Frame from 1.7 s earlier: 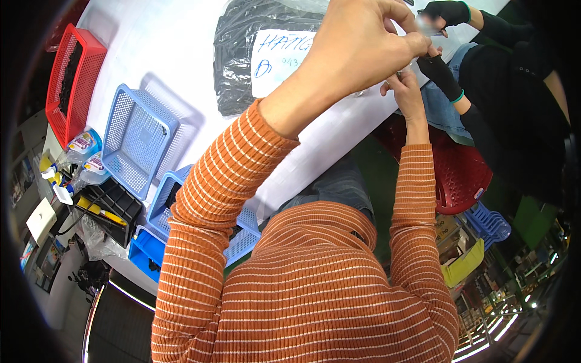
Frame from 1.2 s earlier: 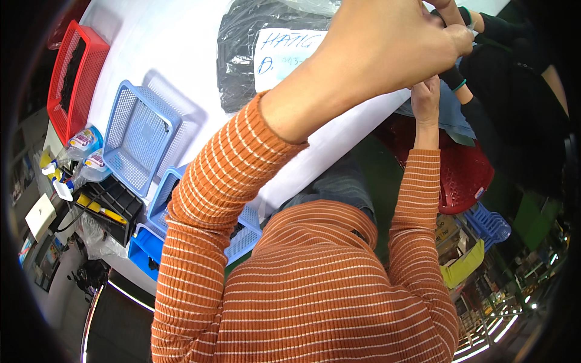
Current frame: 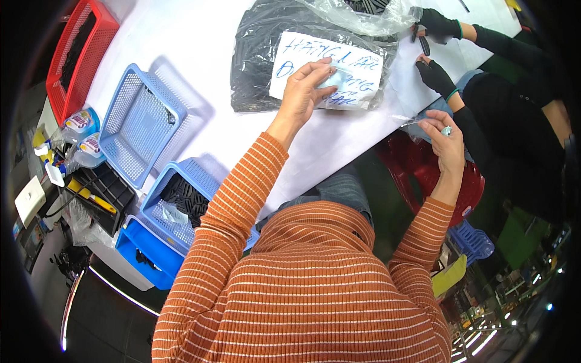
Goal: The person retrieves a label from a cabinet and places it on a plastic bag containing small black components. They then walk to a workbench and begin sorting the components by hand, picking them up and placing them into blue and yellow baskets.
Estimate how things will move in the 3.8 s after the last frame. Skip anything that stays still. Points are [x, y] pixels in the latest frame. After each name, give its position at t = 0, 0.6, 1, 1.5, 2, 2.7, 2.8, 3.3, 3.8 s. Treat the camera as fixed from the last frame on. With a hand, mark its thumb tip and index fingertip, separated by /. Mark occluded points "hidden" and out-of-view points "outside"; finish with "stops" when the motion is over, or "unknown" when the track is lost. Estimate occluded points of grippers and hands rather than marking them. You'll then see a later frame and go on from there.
strip of clear tape: [381, 102] [324, 82] [323, 82] [316, 75] [316, 76] [318, 77] [318, 77] [318, 77] hidden
small pale blue tape scrap: [447, 131] [392, 88] [399, 85] [384, 66] [380, 66] [389, 84] hidden hidden hidden
left hand: [324, 67]/[328, 72] [264, 67]/[272, 66] [270, 72]/[273, 74] [274, 69]/[261, 71] [277, 72]/[264, 73] [275, 75]/[256, 53] [287, 86]/[289, 60] [295, 88]/[292, 60] [282, 79]/[276, 51]
right hand: [424, 122]/[427, 114] [372, 96]/[365, 81] [375, 88]/[373, 76] [361, 76]/[373, 65] [357, 75]/[372, 64] [363, 77]/[376, 63] [332, 89]/[333, 68] [350, 99]/[349, 74] [380, 120]/[404, 102]

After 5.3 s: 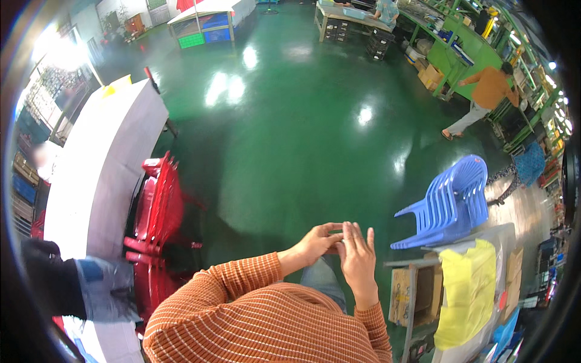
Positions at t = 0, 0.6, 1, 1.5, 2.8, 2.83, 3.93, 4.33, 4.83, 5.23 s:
small pale blue tape scrap: hidden [268, 59] [255, 24] [204, 23] hidden hidden hidden hidden hidden hidden
left hand: [342, 233]/[345, 227] [258, 71]/[260, 74] [251, 24]/[257, 27] [202, 23]/[204, 25] [138, 95]/[138, 99] [139, 94]/[140, 98] [221, 70]/[222, 74] [256, 82]/[256, 82] [331, 193]/[333, 192] [278, 354]/[280, 355]
right hand: [339, 243]/[346, 224] [267, 59]/[269, 59] [252, 25]/[250, 22] [204, 24]/[199, 23] [139, 58]/[137, 61] [139, 58]/[137, 61] [195, 52]/[198, 55] [213, 77]/[215, 81] [200, 189]/[203, 200] [216, 315]/[218, 321]

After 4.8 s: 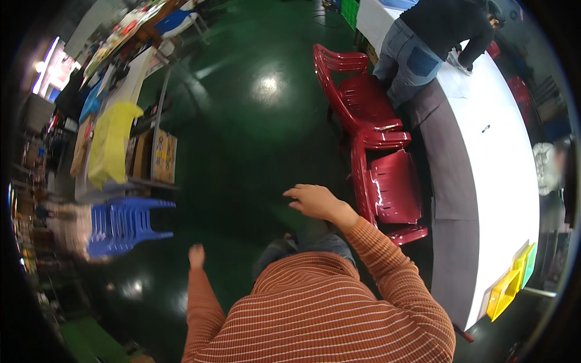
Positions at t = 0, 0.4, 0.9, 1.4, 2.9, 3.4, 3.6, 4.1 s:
left hand: [206, 241]/[206, 243] [227, 87]/[228, 87] [219, 80]/[217, 80] outside [425, 33]/[434, 37] [426, 34]/[435, 37] [427, 31]/[434, 32] [414, 22]/[418, 21]
right hand: [293, 205]/[288, 194] [268, 96]/[269, 93] [286, 25]/[289, 27] [341, 12]/[345, 13] [423, 35]/[432, 39] [426, 34]/[434, 38] [423, 34]/[431, 39] [402, 25]/[409, 27]

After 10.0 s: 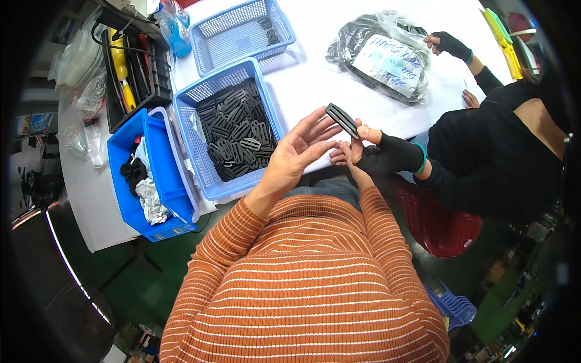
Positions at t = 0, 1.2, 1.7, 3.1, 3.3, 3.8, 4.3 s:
black plastic slotted buckle: [342, 121] [323, 116] [308, 127] [241, 149] [240, 147] [239, 140] [238, 138]
left hand: [328, 144]/[326, 109] [316, 112]/[324, 92] [296, 120]/[310, 104] [229, 137]/[245, 137] [230, 139]/[237, 133] [235, 138]/[244, 133] [242, 139]/[245, 133]

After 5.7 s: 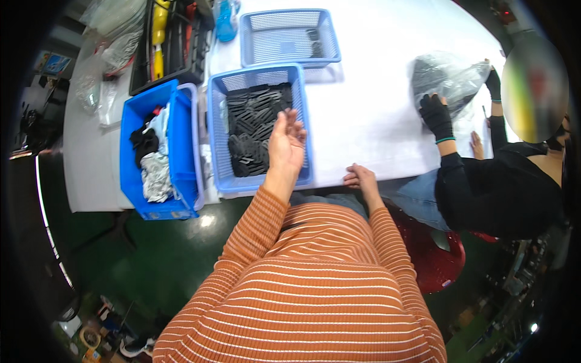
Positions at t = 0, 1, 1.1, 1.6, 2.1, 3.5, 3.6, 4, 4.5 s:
left hand: [292, 117]/[300, 119] [267, 120]/[274, 120] [276, 119]/[282, 119] [298, 127]/[303, 125] [341, 143]/[343, 125] [334, 169]/[335, 135] stops
right hand: [355, 163]/[348, 169] [355, 161]/[349, 170] [355, 161]/[349, 170] [350, 163]/[343, 173] [375, 146]/[374, 152] [387, 143]/[389, 149] stops

